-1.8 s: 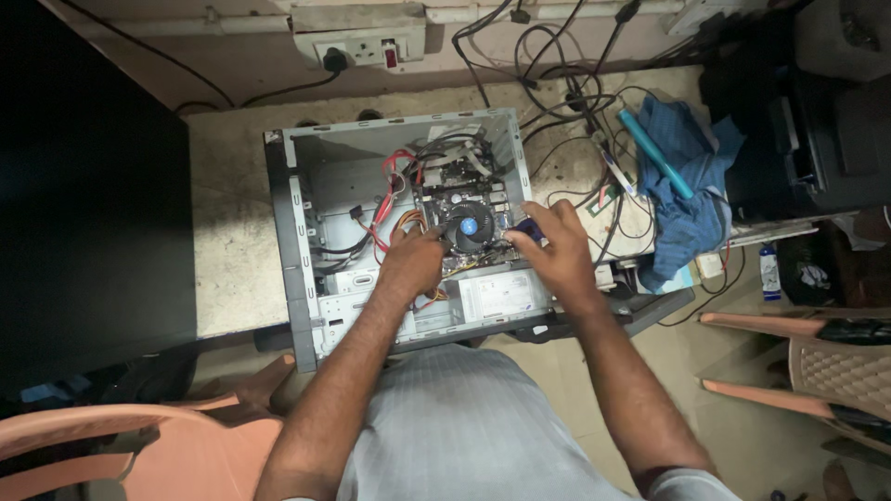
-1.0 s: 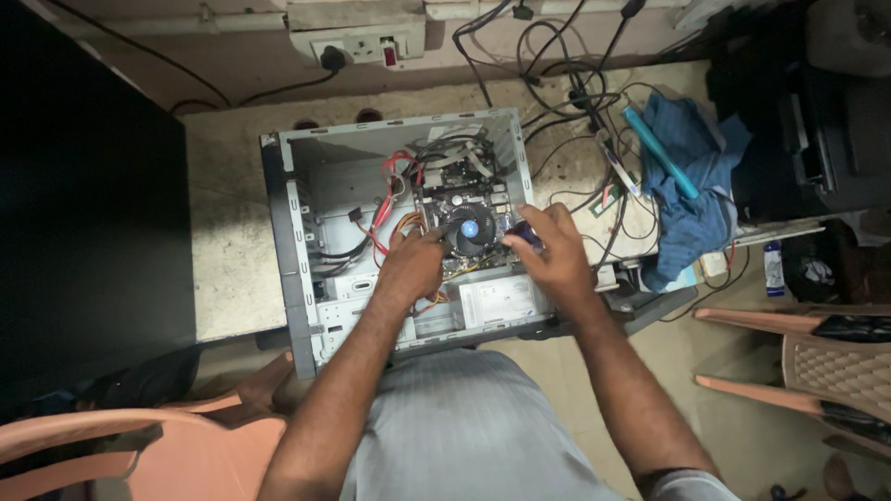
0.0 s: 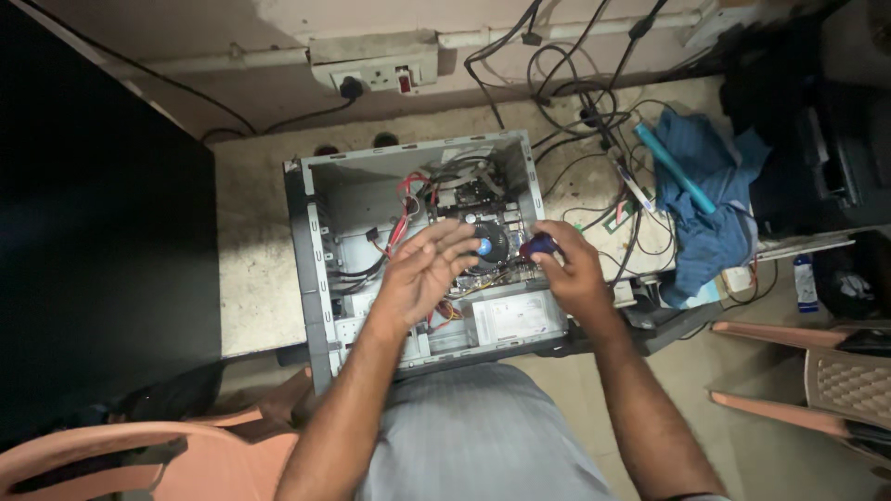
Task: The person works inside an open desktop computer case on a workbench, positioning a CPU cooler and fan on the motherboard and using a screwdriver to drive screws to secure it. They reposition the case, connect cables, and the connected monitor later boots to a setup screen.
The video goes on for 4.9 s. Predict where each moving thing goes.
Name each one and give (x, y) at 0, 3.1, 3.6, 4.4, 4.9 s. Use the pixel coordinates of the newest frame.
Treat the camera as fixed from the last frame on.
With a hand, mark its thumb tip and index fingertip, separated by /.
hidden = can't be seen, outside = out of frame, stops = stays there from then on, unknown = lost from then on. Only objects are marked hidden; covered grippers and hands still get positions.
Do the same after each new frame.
left hand: (431, 246)/(453, 228) outside (468, 236)/(468, 211) (447, 257)/(452, 240) (443, 254)/(452, 231)

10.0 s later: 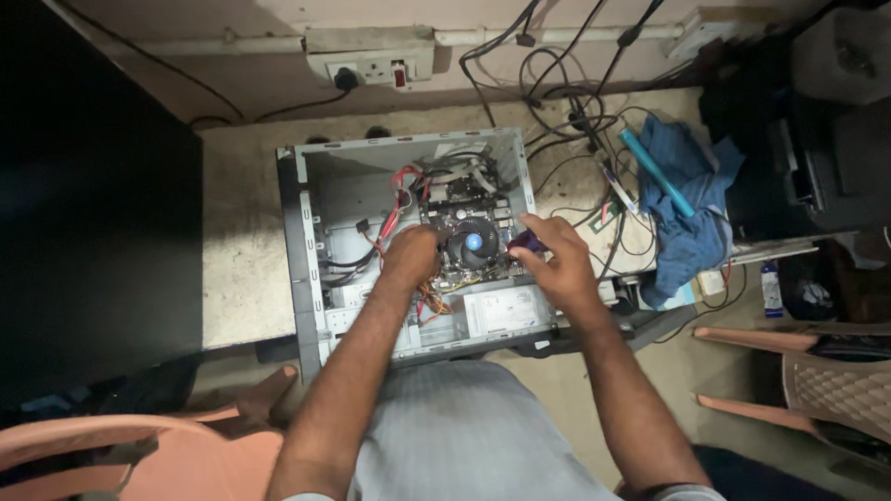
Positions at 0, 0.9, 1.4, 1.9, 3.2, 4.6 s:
screwdriver with purple and red handle: (523, 242) (505, 241) (480, 214) (477, 210) (460, 194) (469, 190)
right hand: (518, 253)/(522, 216) (503, 250)/(506, 219) (480, 222)/(485, 191) (473, 218)/(479, 187) (458, 202)/(457, 170) (460, 197)/(456, 162)

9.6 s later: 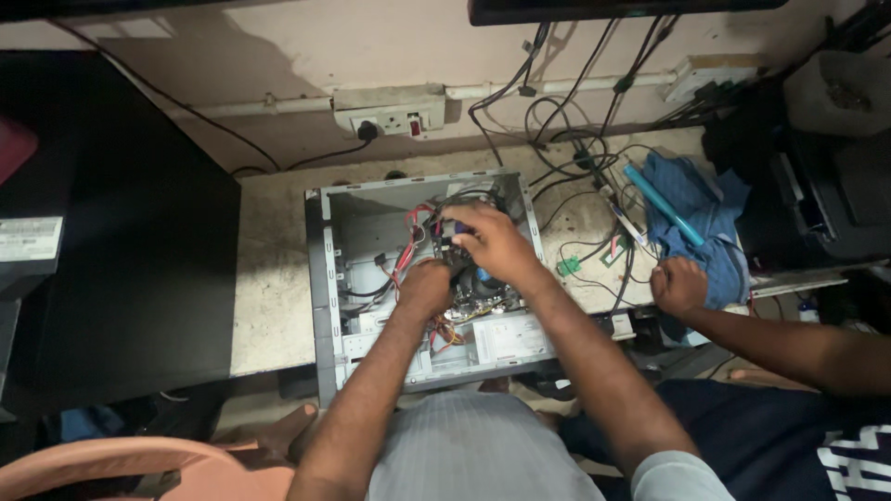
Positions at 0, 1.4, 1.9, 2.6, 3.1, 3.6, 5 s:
screwdriver with purple and red handle: (461, 228) (535, 217) (630, 256) (587, 221) (585, 211) stops
left hand: (445, 288)/(455, 271) (436, 296)/(447, 278) (449, 299)/(454, 266) (441, 301)/(453, 266) (451, 330)/(455, 323) (455, 323)/(460, 320) (448, 310)/(448, 300)
right hand: (461, 241)/(450, 213) (533, 228)/(558, 210) (662, 240)/(676, 245) (634, 229)/(621, 227) (577, 288)/(591, 259) (583, 324)/(585, 315) (568, 275)/(552, 265)

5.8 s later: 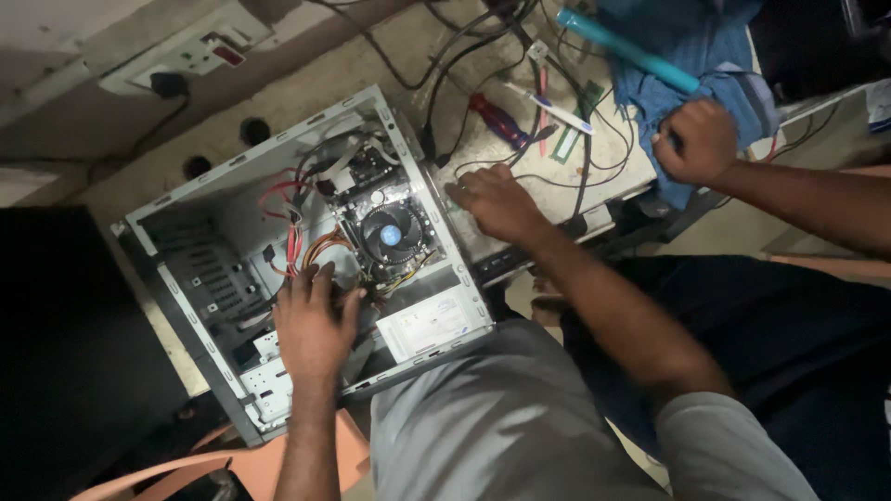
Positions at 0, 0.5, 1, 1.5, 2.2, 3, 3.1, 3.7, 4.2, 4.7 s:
small green adapter with black cable: (472, 195) (451, 205) (452, 207) (455, 200) stops
thin black wire with white connector: hidden hidden hidden hidden hidden hidden hidden hidden (547, 135) (525, 141)
left hand: (360, 291)/(328, 263) (358, 291)/(326, 268) (365, 297)/(344, 280) (345, 291)/(328, 276) (340, 295)/(327, 284) (341, 295)/(329, 281) (342, 295)/(329, 282) (348, 291)/(336, 280) (351, 288)/(341, 273) (351, 288)/(339, 273)
right hand: (476, 204)/(451, 189) (470, 204)/(443, 194) (469, 211)/(439, 197) (456, 156)/(451, 150) (444, 179)/(439, 171) (442, 182)/(439, 172) (442, 183)/(439, 172) (444, 176)/(434, 170) (554, 133)/(547, 119) (528, 148)/(536, 128)

